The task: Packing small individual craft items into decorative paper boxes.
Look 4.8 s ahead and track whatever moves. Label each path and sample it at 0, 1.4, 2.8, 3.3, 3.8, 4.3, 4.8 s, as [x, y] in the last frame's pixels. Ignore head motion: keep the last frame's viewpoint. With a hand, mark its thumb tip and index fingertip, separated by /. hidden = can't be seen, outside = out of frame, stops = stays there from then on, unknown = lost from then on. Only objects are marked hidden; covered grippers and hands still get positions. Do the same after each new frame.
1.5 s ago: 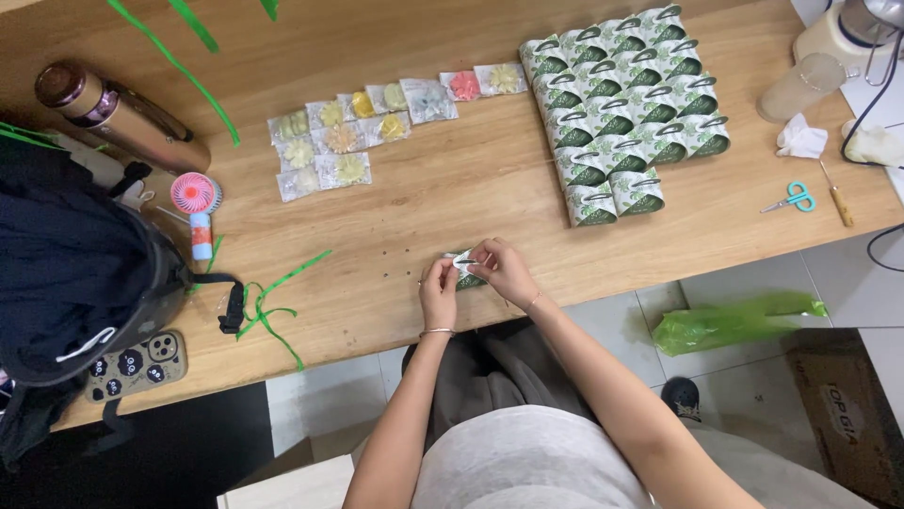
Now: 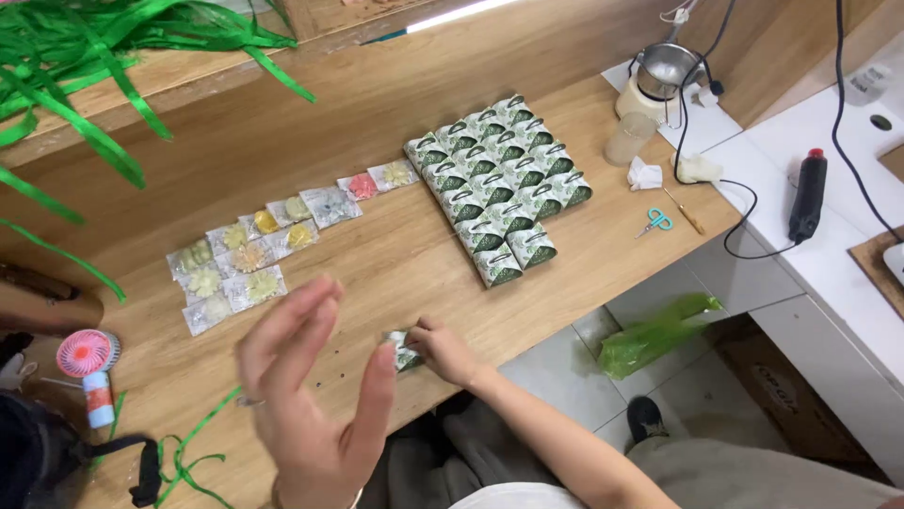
green leaf-patterned paper box: [404, 349] [544, 241] stops
green leaf-patterned paper box: hidden hidden outside outside [734, 115] [378, 333] [368, 338]
left hand: [386, 360]/[323, 312] [443, 412]/[437, 368] outside outside [453, 192]/[427, 189] [309, 498]/[306, 481] [253, 364]/[242, 359]
right hand: [417, 350]/[410, 344] [661, 39]/outside outside outside [712, 294]/[720, 268] [404, 377]/[394, 371] [392, 312]/[390, 283]

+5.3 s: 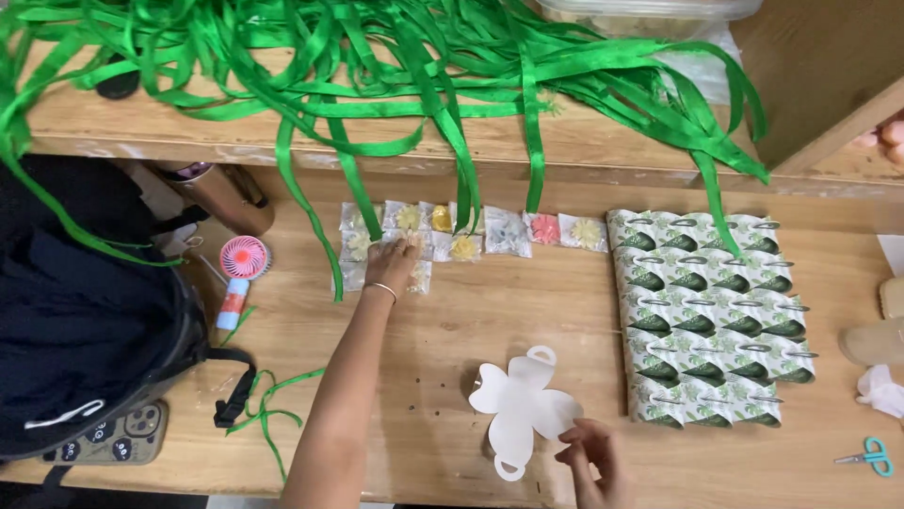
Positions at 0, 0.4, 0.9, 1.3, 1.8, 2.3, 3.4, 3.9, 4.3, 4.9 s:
green leaf-patterned paper box: [521, 406] [521, 406] [521, 406] [521, 406] [521, 406] [518, 399] [524, 407] [512, 443] [503, 452] [514, 463]
clear packet with pale yellow flower: [415, 276] [417, 291] [505, 432] [532, 453] [548, 443] [522, 394] hidden hidden hidden hidden
left hand: [413, 278]/[412, 252] [425, 297]/[411, 271] [521, 450]/[505, 420] [541, 477]/[533, 437] [535, 500]/[511, 440] [495, 448]/[519, 430] [522, 405]/[502, 400] [511, 453]/[497, 442] [474, 450]/[467, 426] [505, 462]/[501, 449]
right hand: [578, 443]/[580, 423] [538, 442]/[537, 423] [531, 419]/[521, 400] [547, 431]/[544, 420] [561, 431]/[557, 426] [524, 379]/[528, 377] [536, 409]/[530, 396] [522, 441]/[520, 429] [510, 453]/[510, 440] [518, 466]/[518, 439]

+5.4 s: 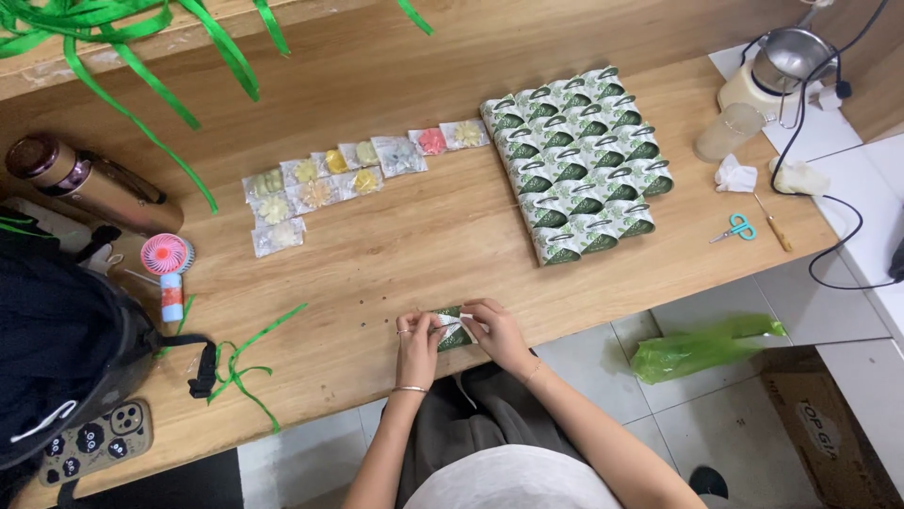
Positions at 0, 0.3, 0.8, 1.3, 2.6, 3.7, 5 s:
green leaf-patterned paper box: [452, 328] [457, 323] [447, 327] [437, 337] [693, 211] [659, 214] [659, 214]
left hand: [444, 329]/[437, 325] [444, 329]/[437, 324] [443, 334]/[438, 320] [454, 353]/[429, 319] [430, 387]/[427, 375] [435, 372]/[433, 363] outside
right hand: [466, 322]/[464, 311] [480, 320]/[491, 290] [452, 337]/[451, 319] [443, 338]/[445, 327] [716, 208]/[716, 201] [529, 271]/[564, 220] outside

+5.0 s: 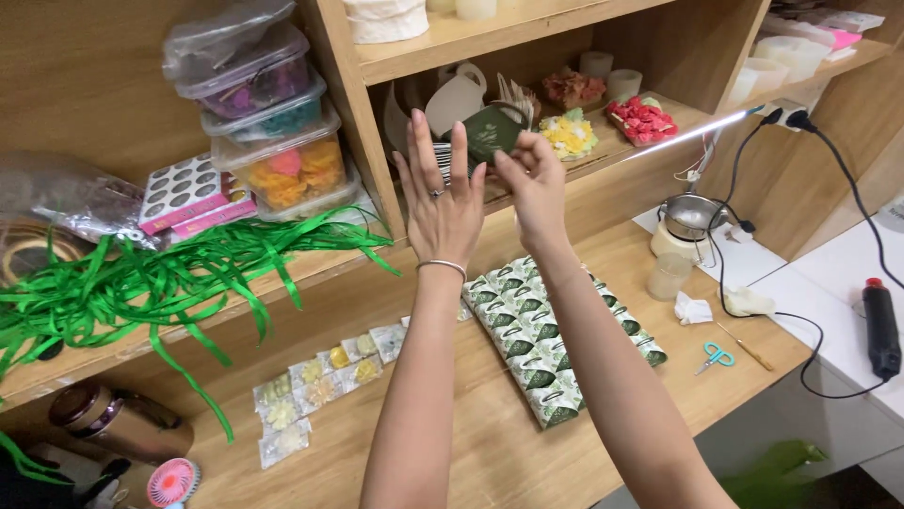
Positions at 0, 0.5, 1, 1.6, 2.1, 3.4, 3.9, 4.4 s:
green leaf-patterned paper box: [492, 131] [651, 142] [501, 417] [432, 496] [416, 491] [419, 470] stops
clear packet with white flower: [285, 443] [285, 443] [285, 443] [285, 443] [285, 443] [323, 452] outside [435, 506]
left hand: [485, 163]/[455, 124] [489, 170]/[461, 127] outside/[420, 496] outside outside [342, 447]/[302, 452] outside/[416, 504] outside/[433, 493]
right hand: [501, 153]/[505, 139] [690, 215]/[703, 187] [497, 488]/[503, 481] outside outside [501, 476]/[498, 473] [427, 501]/[424, 494] [436, 486]/[440, 487]

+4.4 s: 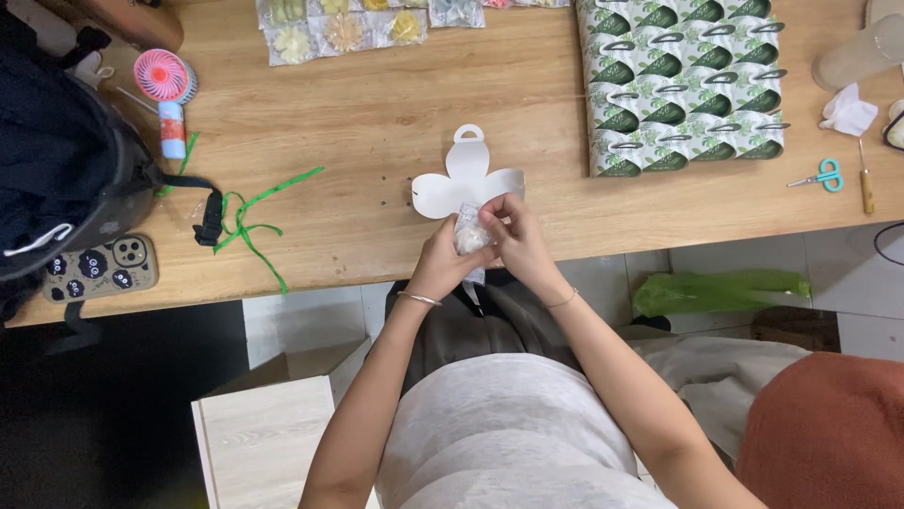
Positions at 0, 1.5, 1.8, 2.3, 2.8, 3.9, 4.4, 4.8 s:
green leaf-patterned paper box: [468, 189] [468, 189] [468, 189] [458, 204] [459, 203] [468, 213] [467, 227] [460, 226]
clear packet with white flower: [473, 233] [480, 244] [491, 216] [459, 200] [463, 199] hidden hidden hidden
left hand: [497, 249]/[474, 221] [495, 258]/[491, 249] [488, 258]/[483, 250] [439, 254]/[457, 218] [454, 252]/[469, 227] [456, 230]/[446, 218] [436, 227]/[427, 204] [425, 233]/[411, 219]
right hand: [482, 216]/[485, 218] [483, 236]/[473, 236] [493, 203]/[488, 199] [449, 195]/[460, 185] [466, 168]/[479, 133] [477, 215]/[476, 209] [475, 228]/[468, 220] [476, 230]/[467, 219]

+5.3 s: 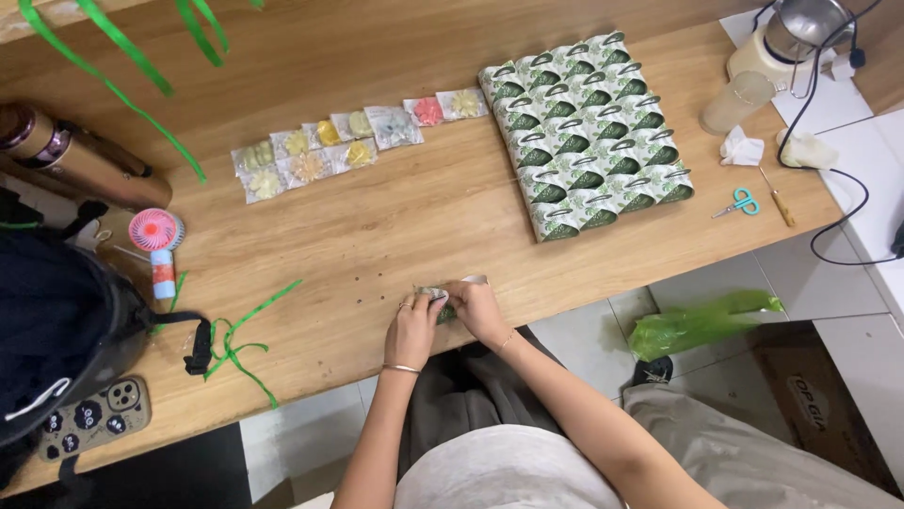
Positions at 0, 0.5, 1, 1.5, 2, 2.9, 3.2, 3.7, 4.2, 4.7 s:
green leaf-patterned paper box: [441, 301] [449, 302] [450, 300] [442, 297] [433, 301] [448, 303] [491, 297] [564, 249] [573, 255] [573, 255]
left hand: [445, 308]/[429, 296] [437, 299]/[434, 297] [436, 306]/[429, 302] [442, 302]/[432, 299] [428, 306]/[421, 295] [414, 325]/[418, 319] [418, 320]/[421, 319] [418, 327]/[421, 324] [413, 325]/[417, 322] [497, 56]/outside
right hand: [450, 300]/[442, 291] [442, 306]/[440, 290] [466, 282]/[465, 265] [457, 301]/[459, 267] [444, 301]/[435, 294] [450, 309]/[446, 294] [496, 306]/[490, 295] [574, 254]/[569, 248] [520, 302]/[523, 275] outside

